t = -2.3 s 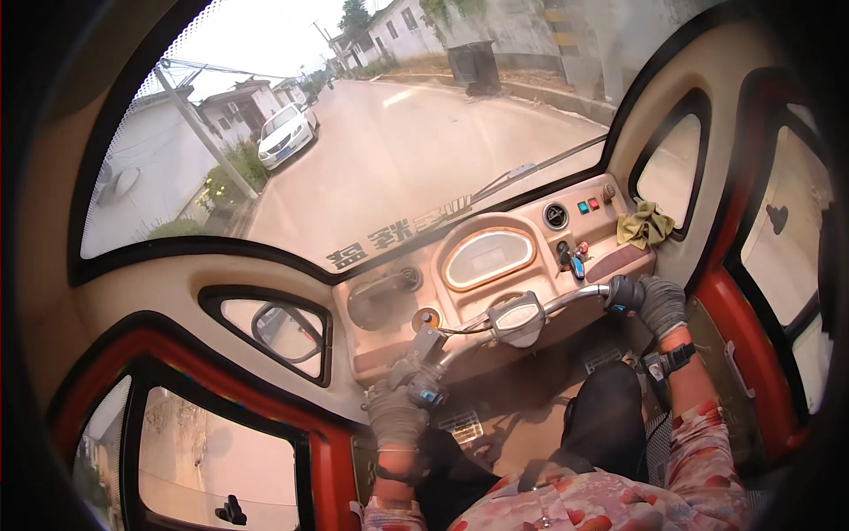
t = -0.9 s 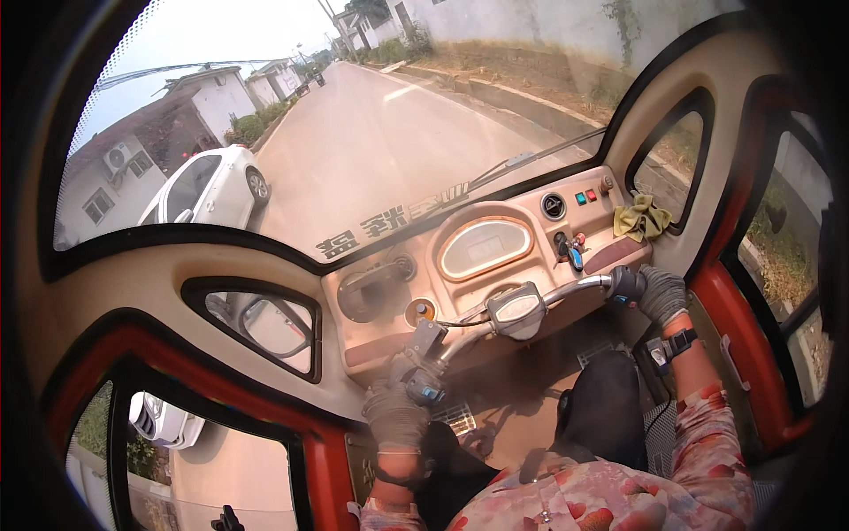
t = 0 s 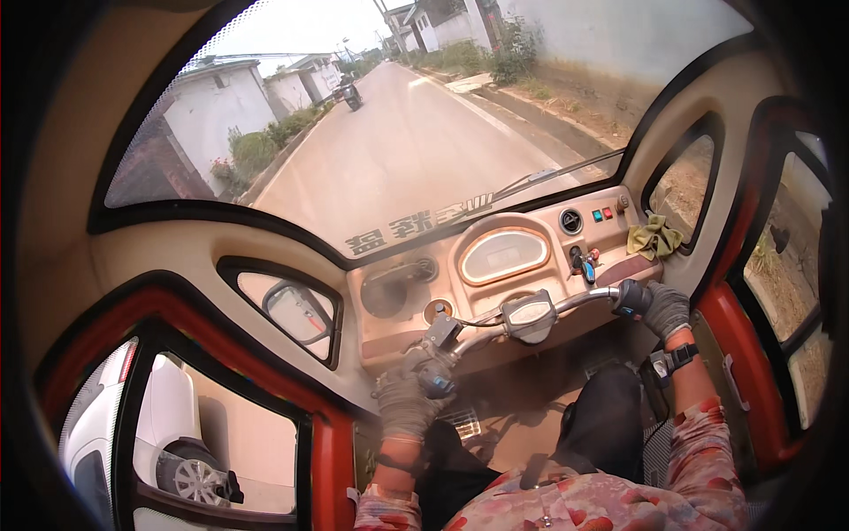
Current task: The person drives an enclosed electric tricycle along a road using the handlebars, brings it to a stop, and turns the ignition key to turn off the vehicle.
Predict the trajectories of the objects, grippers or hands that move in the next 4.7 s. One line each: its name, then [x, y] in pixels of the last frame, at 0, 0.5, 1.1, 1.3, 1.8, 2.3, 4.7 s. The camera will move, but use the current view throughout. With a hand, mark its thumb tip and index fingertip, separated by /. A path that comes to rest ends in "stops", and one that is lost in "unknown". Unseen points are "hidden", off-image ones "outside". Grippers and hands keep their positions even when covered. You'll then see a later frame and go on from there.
left hand: [450, 397]/[414, 367] [430, 395]/[414, 378] [431, 398]/[416, 381] [434, 395]/[418, 377] [436, 387]/[422, 375] [434, 390]/[418, 375] outside/[181, 518]

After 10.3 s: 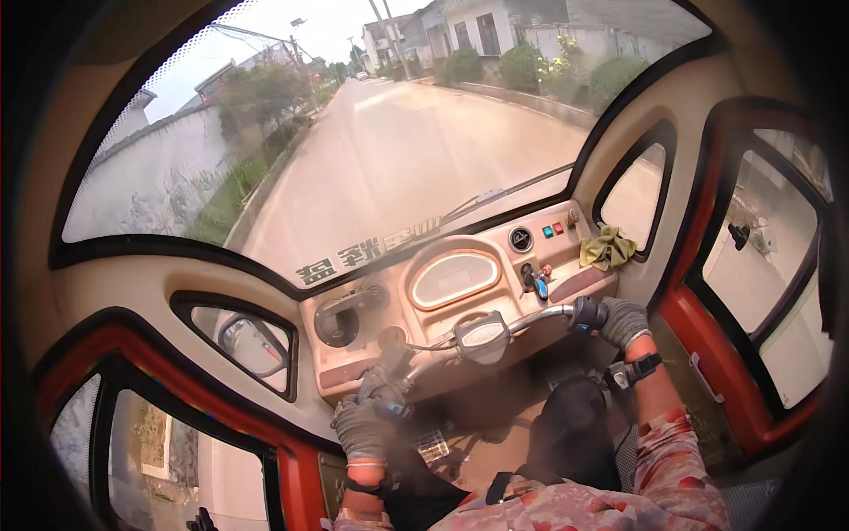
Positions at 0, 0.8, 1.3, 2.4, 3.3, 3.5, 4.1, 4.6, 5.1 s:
left hand: [385, 416]/[373, 406] [383, 420]/[371, 404] [380, 422]/[371, 407] [380, 420]/[371, 408] [381, 416]/[372, 408] [382, 416]/[372, 408] [411, 419]/[368, 391] [409, 422]/[370, 391] [382, 420]/[370, 402]

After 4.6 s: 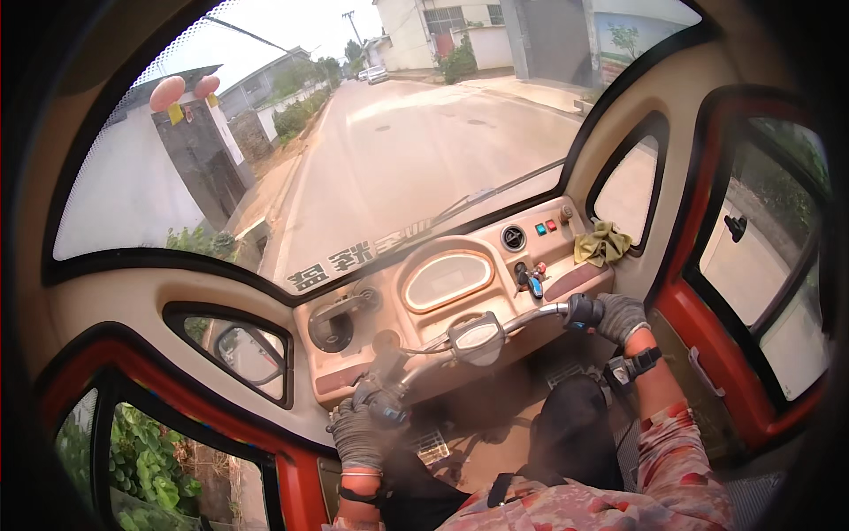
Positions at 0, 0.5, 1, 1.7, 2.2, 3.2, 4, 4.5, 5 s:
left hand: [407, 426]/[367, 396] [380, 424]/[367, 406] [401, 427]/[365, 395] [403, 420]/[366, 394] [382, 420]/[357, 391] [384, 420]/[365, 410] [384, 421]/[370, 409] [378, 422]/[367, 409] [398, 423]/[365, 394]

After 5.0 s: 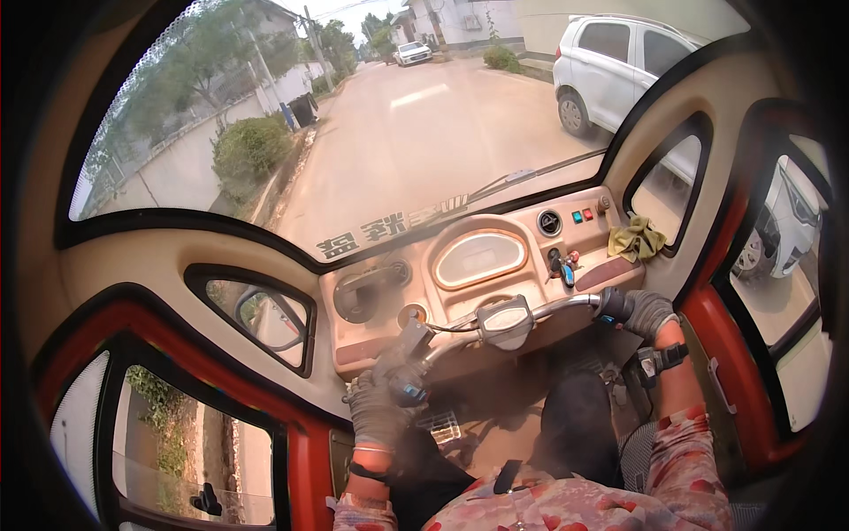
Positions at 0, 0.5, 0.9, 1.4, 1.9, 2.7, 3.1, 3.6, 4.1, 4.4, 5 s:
left hand: [416, 401]/[385, 369] [405, 401]/[381, 378] [399, 403]/[388, 387] [400, 404]/[389, 392] [404, 397]/[389, 383] [412, 393]/[401, 380] [405, 401]/[394, 388] [396, 396]/[387, 382] [399, 396]/[385, 383] [395, 398]/[383, 388] [403, 398]/[389, 391]
right hand: [615, 330]/[626, 310] [616, 329]/[626, 309] [620, 330]/[632, 304] [622, 330]/[633, 303] [619, 318]/[628, 291] [632, 311]/[637, 288] [623, 324]/[636, 300] [618, 329]/[630, 306] stops

